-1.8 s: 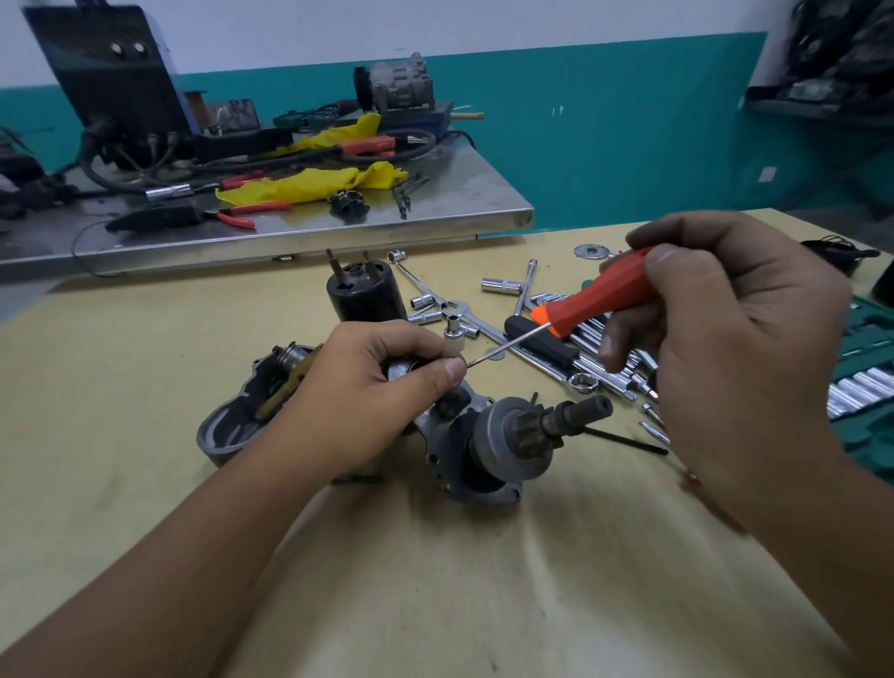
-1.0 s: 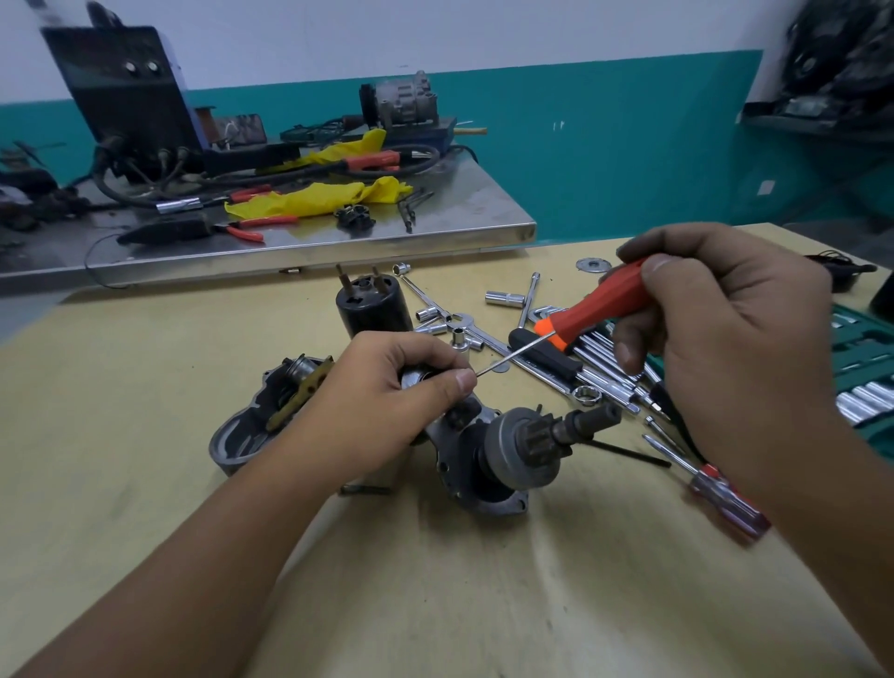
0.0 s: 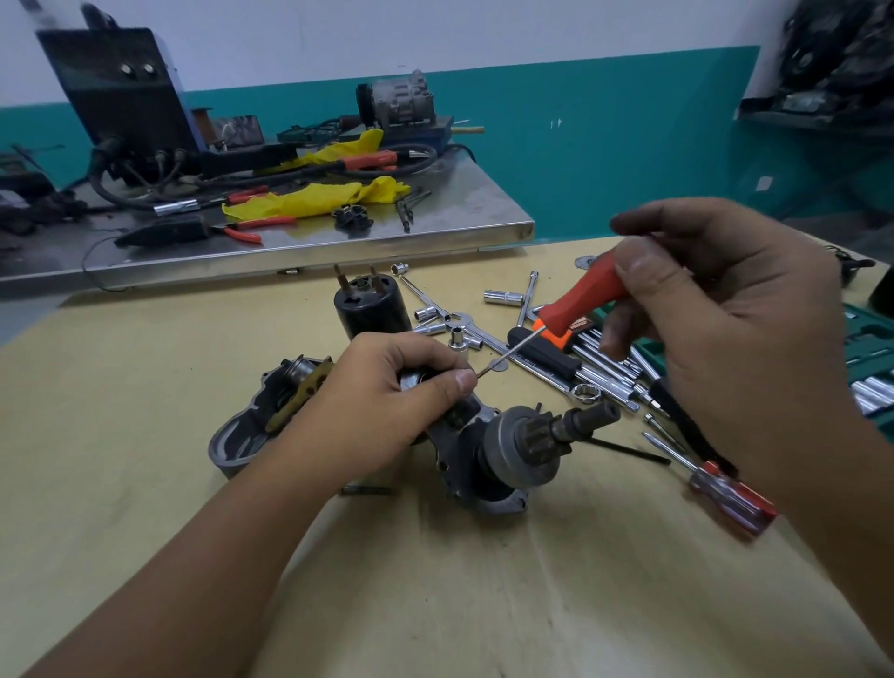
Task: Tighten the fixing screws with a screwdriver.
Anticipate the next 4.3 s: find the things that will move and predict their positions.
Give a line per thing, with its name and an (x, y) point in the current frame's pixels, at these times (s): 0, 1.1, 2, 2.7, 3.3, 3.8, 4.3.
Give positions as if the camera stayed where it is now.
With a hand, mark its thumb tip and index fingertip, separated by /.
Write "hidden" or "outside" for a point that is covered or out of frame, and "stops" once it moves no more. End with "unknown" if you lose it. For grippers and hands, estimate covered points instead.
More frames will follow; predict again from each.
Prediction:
red-handled screwdriver: (576, 303) (560, 285) hidden hidden hidden hidden hidden
right hand: (627, 245)/(622, 232) (611, 247)/(601, 198) unknown

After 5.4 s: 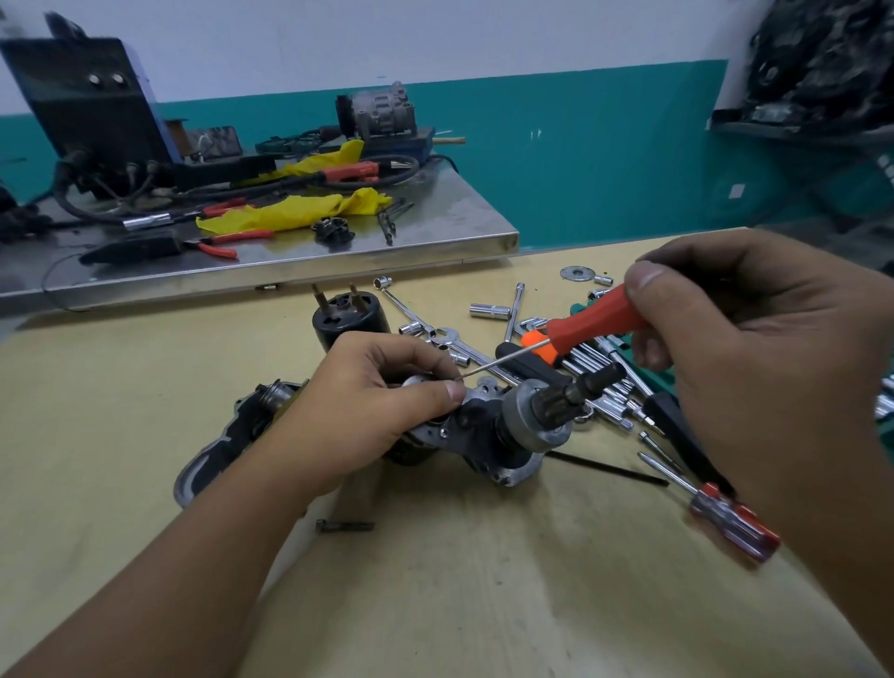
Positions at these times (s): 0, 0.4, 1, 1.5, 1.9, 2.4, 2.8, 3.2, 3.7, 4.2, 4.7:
red-handled screwdriver: (587, 324) (593, 321) (583, 334) (589, 323) (586, 330) (585, 329) (587, 330) (571, 320) (559, 306) (542, 298) (550, 300)
right hand: (641, 262)/(643, 262) (647, 257)/(654, 258) (630, 273)/(628, 281) (641, 262)/(646, 269) (634, 269)/(635, 277) (635, 270)/(633, 276) (631, 275)/(635, 289) (623, 263)/(624, 253) (607, 273)/(612, 205) (578, 260)/(583, 209) (609, 238)/(597, 203)

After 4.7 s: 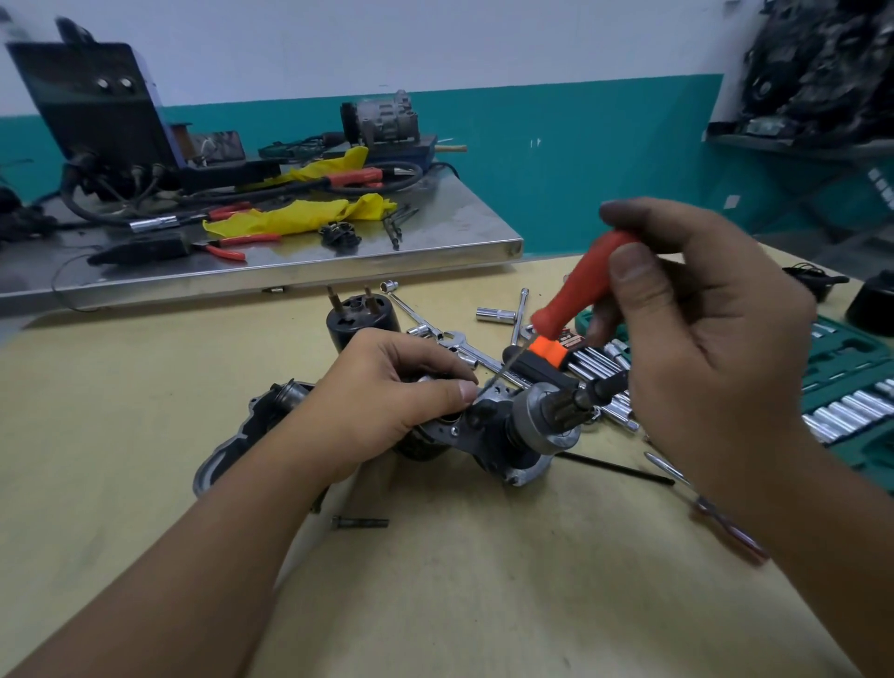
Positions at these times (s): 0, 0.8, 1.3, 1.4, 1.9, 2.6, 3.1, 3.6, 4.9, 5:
red-handled screwdriver: (567, 302) (583, 300) (580, 305) (576, 303) (573, 309) (576, 302) (571, 300) (580, 311) (593, 316) (592, 316)
left hand: (472, 391)/(478, 378) (476, 390)/(480, 373) (473, 389)/(479, 375) (474, 388)/(479, 374) (472, 390)/(476, 376) (469, 386)/(477, 374) (480, 384)/(480, 369) (474, 372)/(481, 366) stops
right hand: (625, 244)/(614, 210) (652, 251)/(641, 237) (644, 258)/(635, 240) (641, 261)/(633, 234) (635, 263)/(623, 236) (639, 264)/(631, 236) (636, 261)/(622, 231) (598, 273)/(598, 247) (633, 259)/(623, 265) (632, 258)/(622, 264)

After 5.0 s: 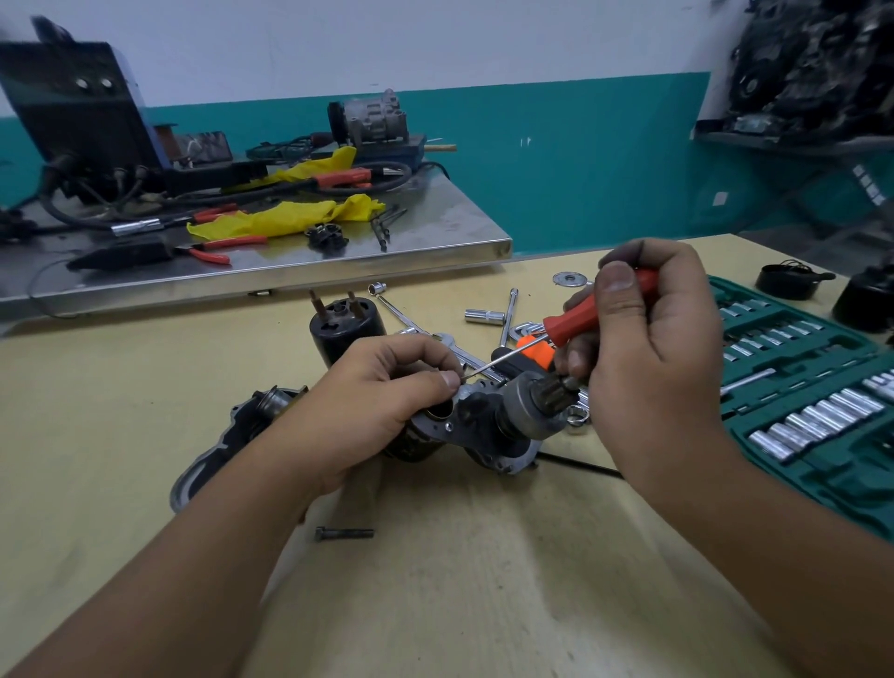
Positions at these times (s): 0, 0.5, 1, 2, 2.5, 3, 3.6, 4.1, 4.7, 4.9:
starter motor drive assembly with pinion and solenoid: (476, 418) (475, 418) (475, 419) (494, 425) (499, 437) stops
left hand: (458, 380)/(468, 384) (455, 377)/(469, 382) (458, 376)/(468, 378) (476, 464)/(476, 381) (481, 472)/(474, 398) (474, 471)/(471, 398) (477, 465)/(481, 389) (475, 469)/(474, 394) (480, 465)/(474, 393) (481, 461)/(473, 394)
right hand: (616, 260)/(606, 266) (613, 266)/(601, 272) (608, 261)/(599, 270) (597, 252)/(590, 258) (627, 261)/(616, 272) (619, 263)/(611, 275) (621, 265)/(610, 276) (617, 266)/(611, 277) (601, 259)/(606, 274) (574, 256)/(606, 250)

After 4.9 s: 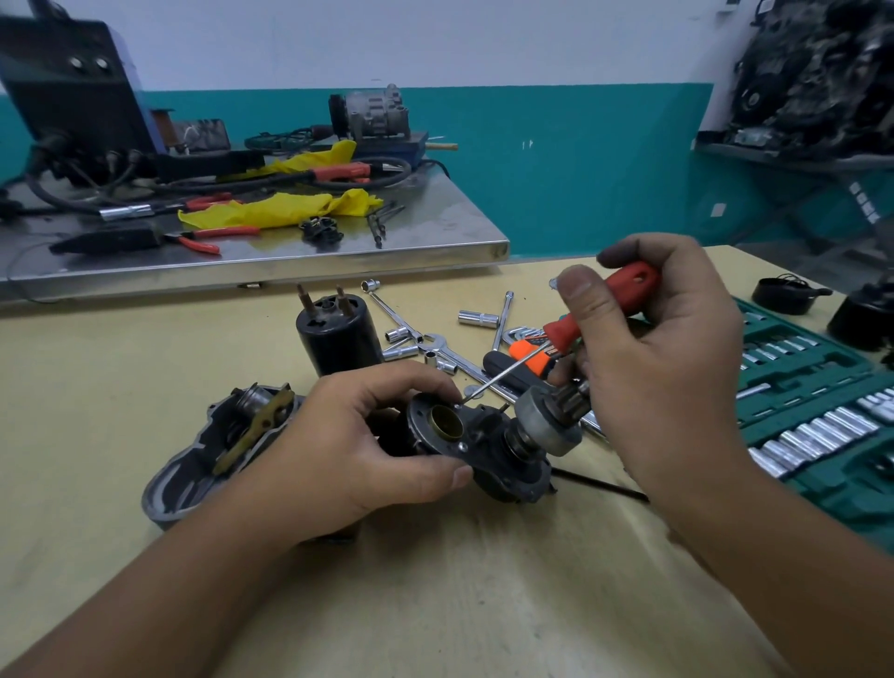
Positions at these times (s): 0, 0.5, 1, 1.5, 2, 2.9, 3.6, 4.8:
red-handled screwdriver: (574, 322) (561, 308) (556, 297) (552, 297) (542, 288) (547, 296) stops
left hand: (468, 470)/(464, 400) (466, 471)/(462, 398) (468, 471)/(463, 399) (466, 466)/(462, 393) (463, 467)/(462, 393) (463, 471)/(463, 396) (464, 477)/(467, 395) (469, 451)/(465, 393)
right hand: (574, 260)/(607, 256) (592, 247)/(600, 233) (614, 249)/(595, 219) (575, 233)/(586, 214) (583, 225)/(579, 219) (591, 237)/(597, 217) (603, 252)/(595, 224) (607, 248)/(599, 227)

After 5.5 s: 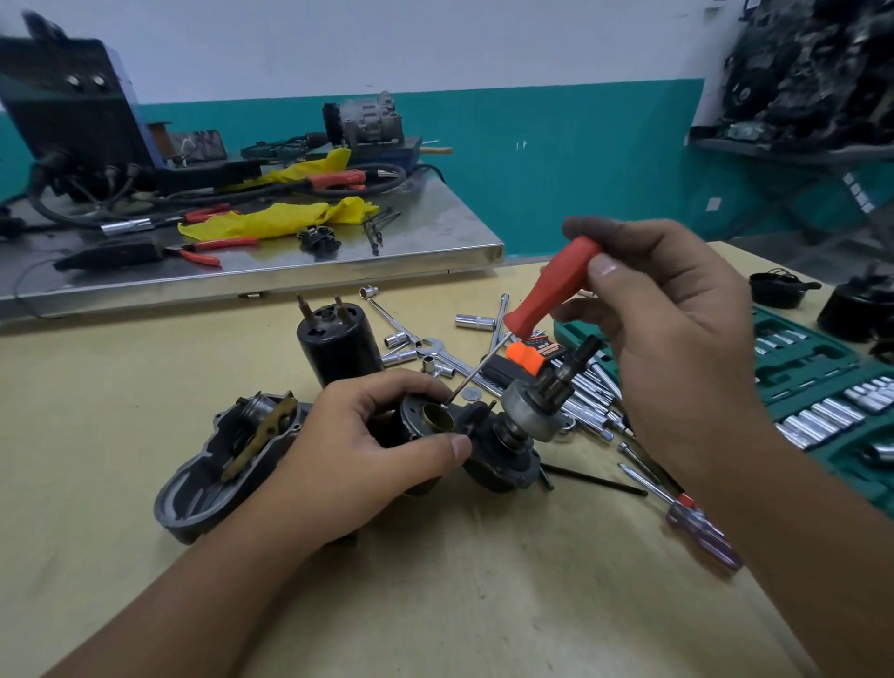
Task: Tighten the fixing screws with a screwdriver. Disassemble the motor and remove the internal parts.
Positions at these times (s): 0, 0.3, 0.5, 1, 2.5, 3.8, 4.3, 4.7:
red-handled screwdriver: (538, 305) (533, 306) (532, 306) (536, 309) (549, 427) (486, 517) stops
starter motor drive assembly with pinion and solenoid: (476, 431) (475, 431) (476, 431) (476, 436) (305, 367) (454, 460) (499, 393) (500, 379)
left hand: (462, 448)/(461, 394) (462, 446)/(462, 395) (464, 447)/(460, 392) (462, 454)/(461, 398) (247, 355)/(267, 358) (430, 422)/(437, 408) (438, 463)/(431, 390) (407, 434)/(410, 394)
right hand: (586, 261)/(581, 233) (573, 258)/(582, 226) (583, 264)/(584, 239) (572, 257)/(599, 246) (520, 349)/(521, 346) (449, 458)/(470, 423) (531, 333)/(511, 360) (512, 348)/(480, 355)

